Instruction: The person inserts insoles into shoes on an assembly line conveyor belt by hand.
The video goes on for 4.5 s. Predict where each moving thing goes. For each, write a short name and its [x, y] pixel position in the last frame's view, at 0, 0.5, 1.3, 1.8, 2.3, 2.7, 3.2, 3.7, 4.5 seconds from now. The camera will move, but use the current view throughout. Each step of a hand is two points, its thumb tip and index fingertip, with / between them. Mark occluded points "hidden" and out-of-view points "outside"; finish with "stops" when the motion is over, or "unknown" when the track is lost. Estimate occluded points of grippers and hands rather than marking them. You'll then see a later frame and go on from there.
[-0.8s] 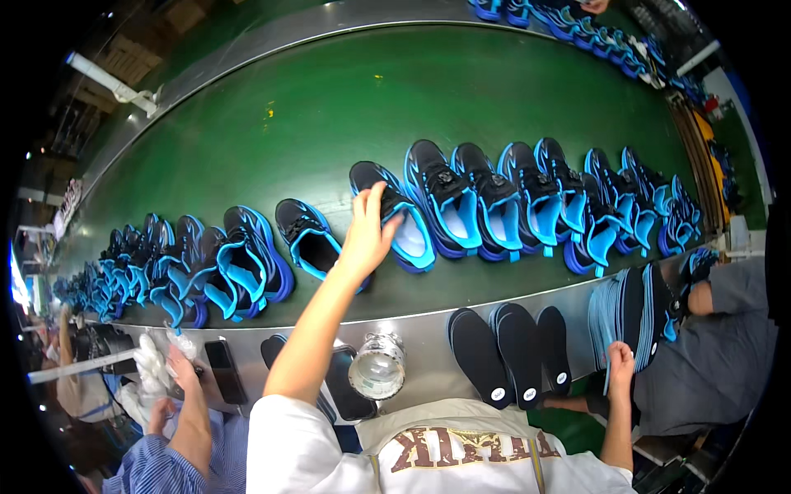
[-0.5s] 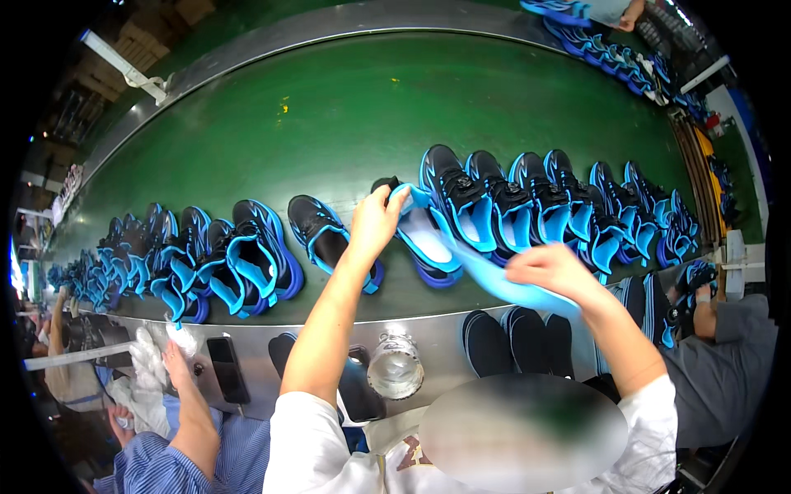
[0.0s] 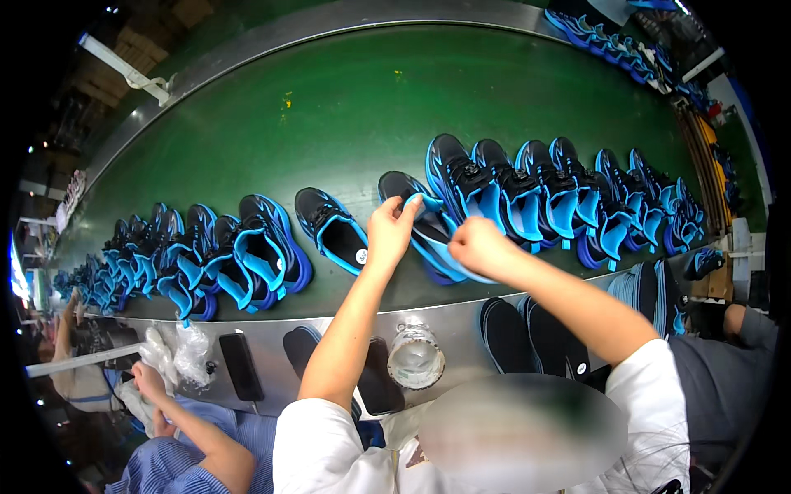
black and blue sneaker: [423, 228] [419, 226] [417, 227] [424, 231] [379, 211] stops
black and blue sneaker: [462, 188] [462, 188] [462, 188] [462, 188] [462, 188] [462, 188] [462, 200] [458, 219] [461, 223]
black insole with blue underside: [442, 247] [431, 233] [427, 238] [441, 240] [395, 215] stops
black insole with blue underside: [572, 334] [572, 334] [572, 334] [572, 334] [572, 334] [591, 324] [595, 207] [474, 224] [470, 233]
left hand: [418, 198]/[406, 207] [419, 209]/[401, 205] [411, 215]/[400, 205] [419, 231]/[415, 216] [331, 193]/[330, 192] [449, 196]/[448, 176] [458, 159]/[442, 177] [464, 206]/[450, 218] [457, 211]/[450, 218]
right hand: [453, 247]/[456, 253] [449, 265]/[454, 254] [444, 261]/[445, 257] [459, 282]/[462, 271] [496, 326]/[496, 306] [583, 359]/[596, 347] [599, 269]/[607, 241] [476, 254]/[478, 246] [470, 255]/[470, 249]

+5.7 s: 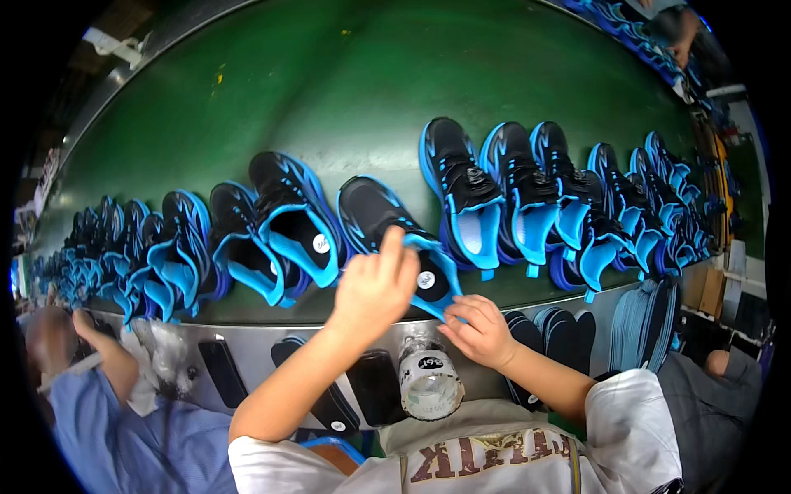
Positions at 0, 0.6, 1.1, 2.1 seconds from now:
black and blue sneaker: [398, 245] [378, 217] [396, 204] [573, 211]
black and blue sneaker: [519, 193] [519, 193] [530, 236] [641, 234]
black insole with blue underside: [428, 274] [385, 234] [405, 220] hidden
left hand: [403, 267]/[404, 247] [370, 244]/[345, 254] [379, 226]/[378, 216] [439, 364]/[442, 346]
right hand: [443, 323]/[451, 316] [517, 255]/[527, 215] [526, 289]/[535, 264] [531, 433]/[534, 428]

